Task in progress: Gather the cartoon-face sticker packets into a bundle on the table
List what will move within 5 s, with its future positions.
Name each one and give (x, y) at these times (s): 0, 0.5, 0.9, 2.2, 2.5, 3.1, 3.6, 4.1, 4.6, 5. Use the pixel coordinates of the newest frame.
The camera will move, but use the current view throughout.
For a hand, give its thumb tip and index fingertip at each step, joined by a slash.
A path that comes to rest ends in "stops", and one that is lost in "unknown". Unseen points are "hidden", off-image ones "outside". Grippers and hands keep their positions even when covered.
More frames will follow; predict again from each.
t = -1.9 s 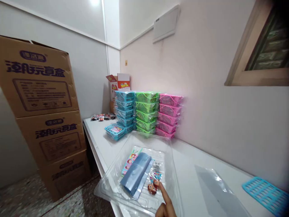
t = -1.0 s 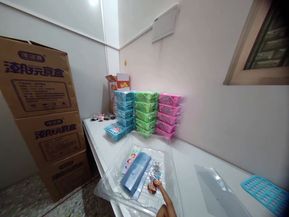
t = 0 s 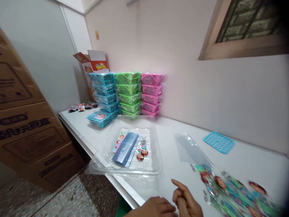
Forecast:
bundle of cartoon-face sticker packets: hidden hidden hidden (182, 191) (187, 202) (171, 200) (176, 208) (184, 203) (183, 208) (188, 207)
left hand: outside (144, 169)/(149, 161) (168, 201)/(183, 200) (181, 171)/(180, 172) (186, 180)/(185, 179) (170, 177)/(173, 182) (178, 189)/(182, 191) (182, 183)/(186, 182) (182, 188)/(184, 187) (184, 184)/(186, 183)
right hand: (179, 193)/(173, 182) outside (243, 199)/(243, 187) (214, 193)/(211, 195) (192, 189)/(190, 194) (197, 183)/(188, 177) (202, 192)/(195, 179) (217, 178)/(212, 175) (211, 183)/(209, 181) (228, 187)/(223, 188)

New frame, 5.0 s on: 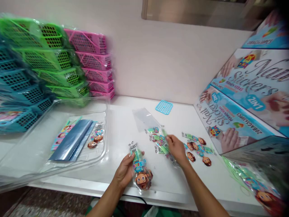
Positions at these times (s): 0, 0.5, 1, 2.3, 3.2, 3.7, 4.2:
bundle of cartoon-face sticker packets: (140, 169) (138, 169) (147, 170) (159, 173) (160, 173) (162, 176) (158, 171)
left hand: (136, 154)/(139, 152) (137, 156)/(138, 154) (144, 157)/(145, 152) (158, 158)/(158, 158) (158, 158)/(159, 157) (162, 161)/(162, 159) (158, 159)/(158, 160)
right hand: (165, 139)/(163, 141) (170, 153)/(170, 147) (154, 160)/(150, 163) (198, 139)/(196, 134) (202, 148)/(198, 139) (190, 155)/(184, 153) (187, 149)/(185, 143)

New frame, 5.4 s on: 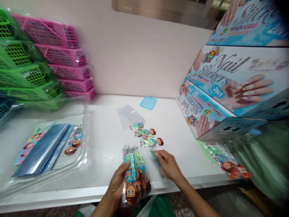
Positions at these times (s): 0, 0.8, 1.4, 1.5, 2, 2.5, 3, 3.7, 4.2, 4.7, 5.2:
bundle of cartoon-face sticker packets: (135, 178) (125, 181) (122, 181) (122, 180) (126, 174) (118, 177) (114, 173) (115, 176) (115, 175) (116, 171) (118, 173)
cartoon-face sticker packet: (137, 126) (137, 126) (137, 126) (137, 126) (137, 126) (137, 126) (136, 126) (144, 133) (140, 132) hidden hidden
cartoon-face sticker packet: (153, 142) (150, 150) hidden hidden hidden hidden hidden hidden hidden hidden hidden
cartoon-face sticker packet: hidden (145, 144) (148, 144) (148, 145) (138, 158) hidden hidden hidden hidden hidden hidden
left hand: (132, 163)/(135, 162) (122, 164)/(126, 160) (121, 165)/(124, 164) (121, 164)/(124, 163) (121, 161)/(127, 157) (116, 164)/(121, 157) (113, 162)/(118, 155) (113, 163)/(119, 157) (112, 163)/(117, 158) (112, 158)/(116, 154) (119, 160)/(118, 154)
right hand: (156, 154)/(153, 156) (154, 140)/(152, 141) (152, 145)/(149, 146) (152, 144)/(150, 144) (137, 150)/(137, 155) (142, 120)/(146, 118) (137, 126)/(136, 123) (146, 134)/(146, 130) (144, 135)/(144, 132) unknown

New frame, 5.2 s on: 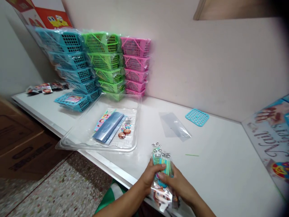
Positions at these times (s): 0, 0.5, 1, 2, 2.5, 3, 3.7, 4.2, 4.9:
bundle of cartoon-face sticker packets: (163, 178) (172, 184) (231, 153) (230, 164) hidden hidden hidden hidden hidden
stack of blue plastic sleeves: (109, 127) (109, 127) (109, 127) (109, 127) (104, 127) (112, 132) (104, 127) (104, 127) (113, 118)
bunch of green and blue sticks: hidden hidden hidden hidden hidden hidden hidden (106, 112) (83, 132)
left hand: (166, 166)/(162, 158) (163, 151)/(164, 148) (169, 167)/(168, 155) (164, 175)/(168, 161) (95, 159)/(97, 149) (94, 150)/(96, 142) (92, 143)/(95, 141) (80, 128)/(83, 122) (81, 136)/(84, 134)
right hand: (162, 172)/(159, 161) (170, 185)/(165, 168) (229, 159)/(234, 154) (216, 149)/(230, 142) (118, 121)/(115, 120) (113, 114)/(114, 113) (106, 116)/(106, 116) (105, 111)/(107, 113) (115, 128)/(112, 128)

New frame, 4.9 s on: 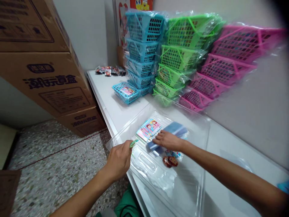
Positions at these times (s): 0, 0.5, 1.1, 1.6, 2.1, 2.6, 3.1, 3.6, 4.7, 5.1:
stack of blue plastic sleeves: (167, 137) (170, 134) (170, 134) (170, 134) (153, 120) (152, 126) (152, 126) (152, 126) (162, 132) (169, 133)
bunch of green and blue sticks: (133, 143) (126, 140) (115, 132) (135, 129) (134, 130) (133, 130) (130, 132) (136, 127) (122, 128) (124, 128)
left hand: (131, 148)/(134, 145) (128, 144)/(131, 141) (122, 135)/(126, 136) (141, 131)/(141, 135) (139, 133)/(140, 136) (138, 133)/(139, 136) (136, 132)/(138, 134) (141, 129)/(143, 133) (129, 128)/(130, 131) (130, 127)/(131, 131)
right hand: (159, 145)/(155, 142) (140, 140)/(141, 140) (129, 152)/(129, 150) (147, 135)/(144, 133) (164, 123)/(160, 117) (158, 137)/(157, 138) (156, 143)/(156, 144) (170, 135)/(169, 136) (153, 147)/(152, 140) (149, 142)/(147, 135)

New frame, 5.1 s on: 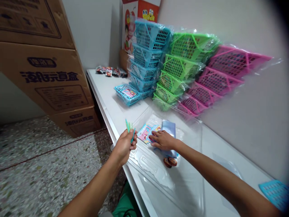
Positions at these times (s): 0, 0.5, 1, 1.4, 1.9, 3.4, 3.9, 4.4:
bunch of green and blue sticks: (131, 130) (191, 200) outside outside hidden hidden hidden hidden
left hand: (137, 128)/(136, 133) (208, 211)/(201, 214) outside unknown
right hand: (150, 144)/(148, 138) (194, 178)/(172, 171) outside unknown

